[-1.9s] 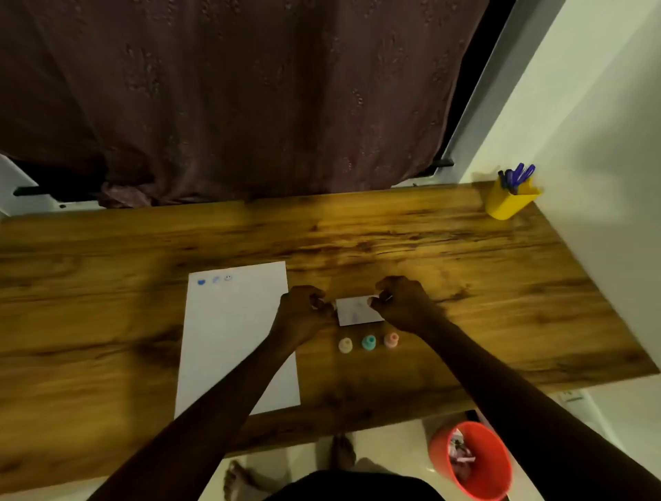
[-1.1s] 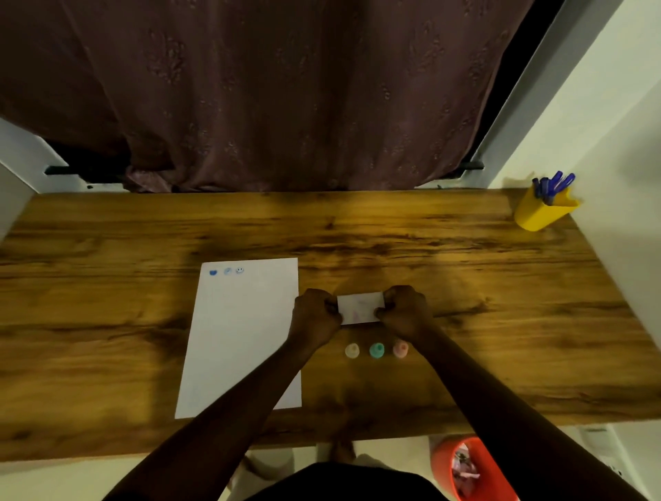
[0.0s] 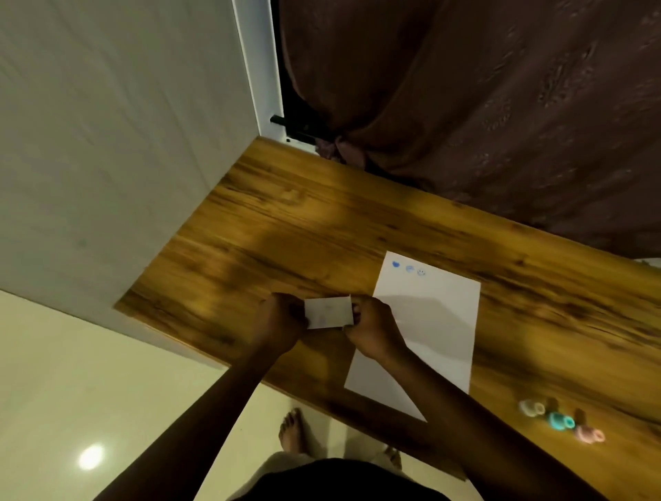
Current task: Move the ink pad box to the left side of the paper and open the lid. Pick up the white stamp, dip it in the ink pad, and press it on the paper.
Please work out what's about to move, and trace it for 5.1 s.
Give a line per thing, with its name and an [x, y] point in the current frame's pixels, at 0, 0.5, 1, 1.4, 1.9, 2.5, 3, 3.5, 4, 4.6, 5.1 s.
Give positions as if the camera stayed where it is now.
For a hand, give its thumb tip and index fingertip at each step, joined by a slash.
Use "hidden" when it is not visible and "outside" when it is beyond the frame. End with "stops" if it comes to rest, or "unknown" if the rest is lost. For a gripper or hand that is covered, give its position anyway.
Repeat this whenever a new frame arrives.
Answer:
ink pad box with white lid: [328, 312] [329, 312] [330, 309] [332, 303] [335, 302] stops
white stamp: [531, 408] [531, 408] [531, 408] [531, 408] [531, 408] [531, 408] [531, 408] [532, 403] [488, 361] [364, 314] [342, 312]
left hand: [299, 317]/[302, 316] [306, 329]/[308, 302] [309, 334]/[311, 301] [311, 322]/[316, 307] [322, 324]/[317, 280] [349, 317]/[346, 284] [466, 366]/[462, 343] [500, 397]/[500, 374] [487, 368]/[502, 346] [319, 296]/[323, 290] [312, 285]/[315, 279]
right hand: [339, 325]/[348, 296] [348, 330]/[347, 302] [347, 292]/[350, 299] [348, 289]/[356, 295] [353, 292]/[364, 290] [380, 290]/[387, 294] [538, 394]/[546, 402] [536, 399]/[534, 395] [502, 355]/[495, 364] [362, 316]/[364, 308] [343, 316]/[347, 301]

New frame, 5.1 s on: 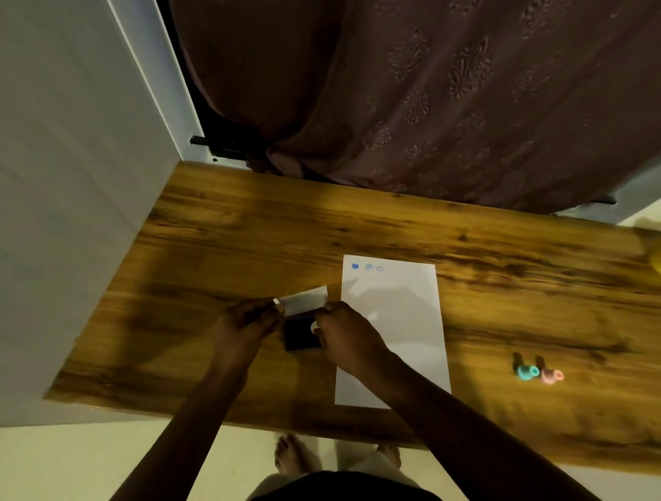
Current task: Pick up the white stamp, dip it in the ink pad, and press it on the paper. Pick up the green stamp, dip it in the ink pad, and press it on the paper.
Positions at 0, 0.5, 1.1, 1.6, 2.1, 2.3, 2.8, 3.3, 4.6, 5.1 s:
white stamp: [315, 327] [313, 328] [313, 325] [402, 268] [401, 266] [400, 267] [402, 267] [438, 299] [507, 401] [506, 402]
left hand: [278, 310]/[280, 303] [288, 298]/[287, 291] [291, 299]/[288, 289] [313, 304]/[310, 295] [326, 301]/[324, 294] [329, 300]/[328, 294] [345, 302]/[342, 295] [403, 318]/[403, 302] [480, 386]/[478, 368] [485, 373]/[492, 362]
right hand: [317, 332]/[317, 315] [319, 340]/[316, 321] [318, 332]/[316, 313] [403, 268]/[404, 271] [402, 268]/[407, 263] [401, 268]/[405, 261] [400, 265]/[407, 262] [441, 302]/[434, 299] [504, 401]/[503, 396] [523, 365]/[532, 361]

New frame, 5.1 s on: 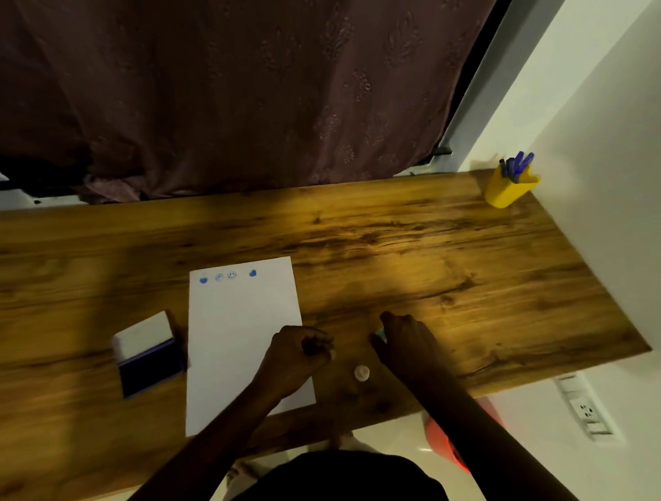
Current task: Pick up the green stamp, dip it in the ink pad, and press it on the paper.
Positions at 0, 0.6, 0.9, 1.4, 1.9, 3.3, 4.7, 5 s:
green stamp: [380, 335] [277, 332] [213, 337] [160, 360] [163, 360] [264, 267] [326, 340] [349, 348]
left hand: [334, 352]/[335, 340] [276, 334]/[277, 316] [175, 361]/[172, 342] [77, 383]/[76, 373] [104, 357]/[112, 346] [169, 328]/[168, 323] [311, 347]/[317, 327] [336, 359]/[339, 339]
right hand: [372, 331]/[383, 324] [282, 322]/[279, 334] [207, 343]/[207, 328] [158, 364]/[161, 349] [165, 369]/[168, 351] [262, 270]/[270, 258] [327, 348]/[324, 337] [355, 344]/[350, 352]

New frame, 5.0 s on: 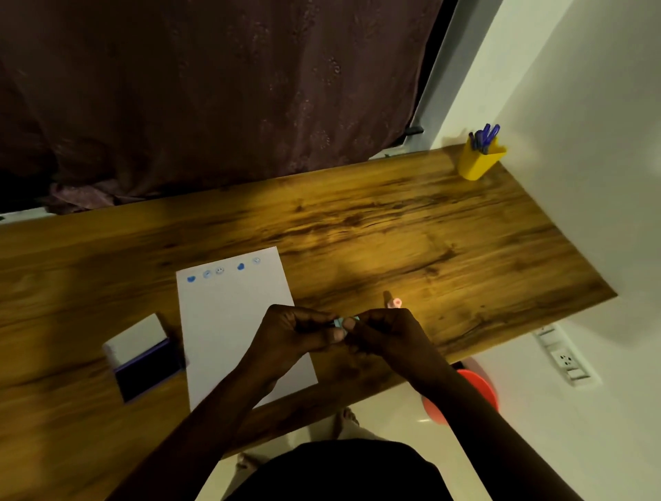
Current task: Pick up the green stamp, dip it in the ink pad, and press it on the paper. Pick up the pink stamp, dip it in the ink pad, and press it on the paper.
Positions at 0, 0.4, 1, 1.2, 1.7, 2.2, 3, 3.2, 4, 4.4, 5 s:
green stamp: [345, 322] [391, 328] [384, 342] stops
pink stamp: [396, 304] [396, 304] [396, 304] [396, 304] [376, 296] [288, 313] [128, 377] [127, 383] [123, 349] [264, 252] [266, 254]
left hand: [333, 335]/[334, 316] [349, 327]/[348, 309] [343, 317]/[342, 303] [339, 315]/[339, 302] [334, 313]/[331, 299] [281, 321]/[282, 302] [42, 406]/[35, 396] [41, 407]/[38, 396] [82, 370]/[89, 357] [165, 339]/[164, 330] [199, 321]/[198, 314]
right hand: [350, 317]/[345, 326] [389, 332]/[388, 321] [382, 343]/[378, 330] [382, 339]/[384, 315] [376, 292]/[381, 297] [290, 311]/[285, 308] [126, 379]/[133, 369] [130, 383]/[131, 373] [120, 352]/[136, 348] [263, 249]/[273, 258] [266, 253]/[272, 249]

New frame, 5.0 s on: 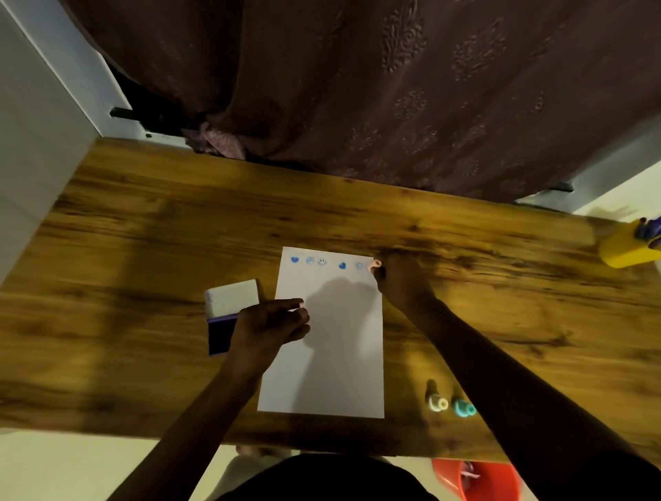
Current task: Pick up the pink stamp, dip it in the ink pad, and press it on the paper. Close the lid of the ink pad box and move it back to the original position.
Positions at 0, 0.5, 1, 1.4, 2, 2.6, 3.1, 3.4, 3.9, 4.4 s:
pink stamp: [375, 265] [374, 265] [419, 309] [439, 362] [493, 389] [493, 411] [489, 413] stops
left hand: [303, 313]/[300, 302] [314, 315]/[312, 303] [369, 333]/[369, 312] [416, 364]/[429, 340] [453, 379]/[460, 358] [417, 359]/[417, 344] [284, 322]/[283, 311] [202, 316]/[200, 312] [204, 318]/[203, 321] [206, 318]/[210, 308]
right hand: [373, 264]/[378, 261] [372, 266]/[379, 262] [420, 310]/[415, 303] [438, 368]/[436, 351] [501, 388]/[491, 388] [487, 412]/[487, 405] [397, 335]/[395, 323] [282, 307]/[286, 300] [252, 297]/[261, 292] [255, 300]/[257, 292]

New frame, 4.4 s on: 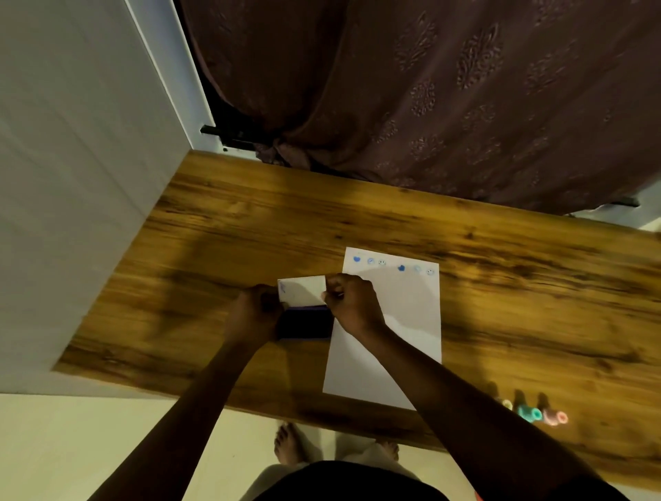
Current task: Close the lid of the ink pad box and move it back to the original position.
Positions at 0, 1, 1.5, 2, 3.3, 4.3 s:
ink pad box with white lid: [305, 307] [304, 328] [300, 334] [299, 335] [301, 333] [523, 371]
left hand: [279, 306]/[282, 297] [282, 324]/[281, 311] [280, 329]/[279, 314] [282, 334]/[281, 319] [285, 329]/[285, 317] [508, 363]/[493, 347]
right hand: [324, 292]/[325, 285] [320, 324]/[324, 314] [316, 329]/[322, 318] [318, 330]/[328, 321] [329, 330]/[331, 328] [551, 372]/[557, 364]

